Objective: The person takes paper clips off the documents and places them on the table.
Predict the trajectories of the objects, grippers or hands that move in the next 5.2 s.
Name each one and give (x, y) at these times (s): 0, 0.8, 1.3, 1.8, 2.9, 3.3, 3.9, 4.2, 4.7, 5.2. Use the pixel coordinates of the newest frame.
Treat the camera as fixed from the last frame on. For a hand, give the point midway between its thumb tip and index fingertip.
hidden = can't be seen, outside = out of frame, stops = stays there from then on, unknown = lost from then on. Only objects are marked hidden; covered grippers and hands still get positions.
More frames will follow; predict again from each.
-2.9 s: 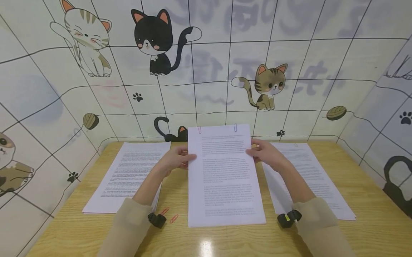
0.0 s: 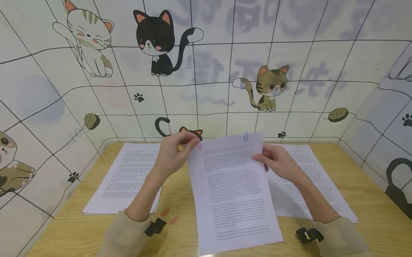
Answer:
red paper clip: (199, 144) (188, 137) (186, 139) (180, 151) (174, 198) (170, 206) (166, 213) stops
left hand: (200, 141) (189, 134) (187, 134) (183, 147) (178, 194) (173, 204) (169, 212) (170, 206) (176, 186) (187, 160)

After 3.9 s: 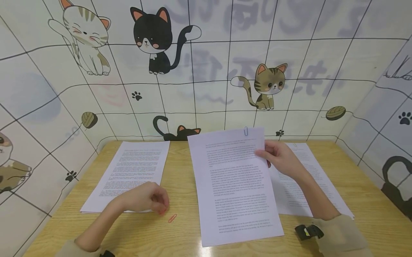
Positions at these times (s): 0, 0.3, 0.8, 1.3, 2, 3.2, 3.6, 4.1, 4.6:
stack of printed pages: (234, 184) (234, 184) (234, 185) (232, 184) (230, 186) (226, 190) stops
blue paper clip: (246, 131) (246, 131) (245, 132) (245, 132) (242, 133) (237, 137) (237, 137) (237, 131) (234, 134)
left hand: (167, 211) (168, 204) (174, 184) (185, 159) (207, 144) (240, 134) (241, 134) (239, 128) (236, 130)
right hand: (256, 151) (256, 151) (256, 151) (255, 152) (252, 153) (249, 156) stops

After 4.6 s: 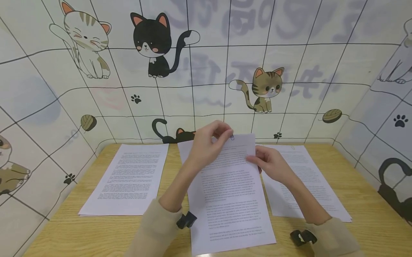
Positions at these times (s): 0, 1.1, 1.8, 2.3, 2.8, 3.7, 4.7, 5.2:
stack of printed pages: (226, 191) (226, 190) (226, 190) (226, 191) (226, 190) (227, 190) (223, 180) (218, 172)
blue paper clip: (232, 136) (194, 162) (175, 183) (169, 199) (165, 214) (164, 222) stops
left hand: (234, 132) (198, 158) (181, 180) (175, 198) (171, 211) (174, 201) (191, 175) (189, 166)

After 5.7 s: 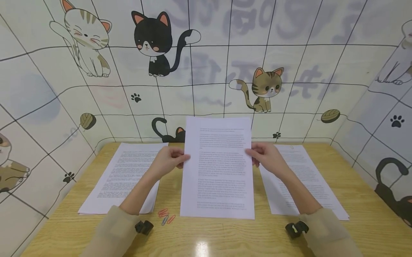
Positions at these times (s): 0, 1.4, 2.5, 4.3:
stack of printed pages: (218, 167) (212, 175) stops
left hand: (191, 159) (188, 165) (192, 160) (255, 167)
right hand: (248, 152) (238, 160) (243, 158) unknown

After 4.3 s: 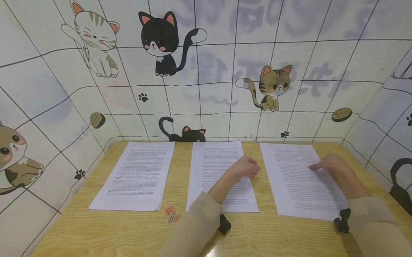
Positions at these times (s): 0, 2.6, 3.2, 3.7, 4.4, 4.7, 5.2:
stack of printed pages: (303, 178) (309, 183) (294, 177) (277, 175) (253, 180) (246, 180) (242, 182)
yellow paper clip: (270, 146) (272, 140) (260, 131) (247, 124) (224, 126) (217, 128) (215, 130)
left hand: (261, 167) (274, 164) (264, 159) (249, 152) (224, 160) (218, 162) (214, 157)

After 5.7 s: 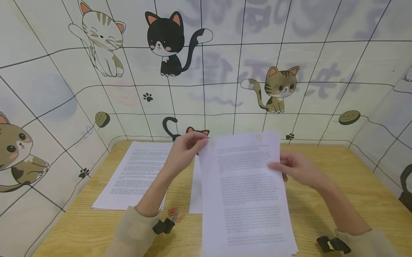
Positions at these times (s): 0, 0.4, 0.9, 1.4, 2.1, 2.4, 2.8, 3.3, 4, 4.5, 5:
stack of printed pages: (245, 194) (245, 196) (247, 198) (246, 197) (253, 197) stops
yellow paper clip: (212, 142) (209, 148) (209, 150) (209, 149) (200, 151) (197, 162) (186, 175) (179, 187) (176, 197) stops
left hand: (211, 141) (210, 143) (210, 146) (209, 144) (203, 146) (200, 157) (191, 169) (184, 184) (178, 194) (179, 192) (185, 181)

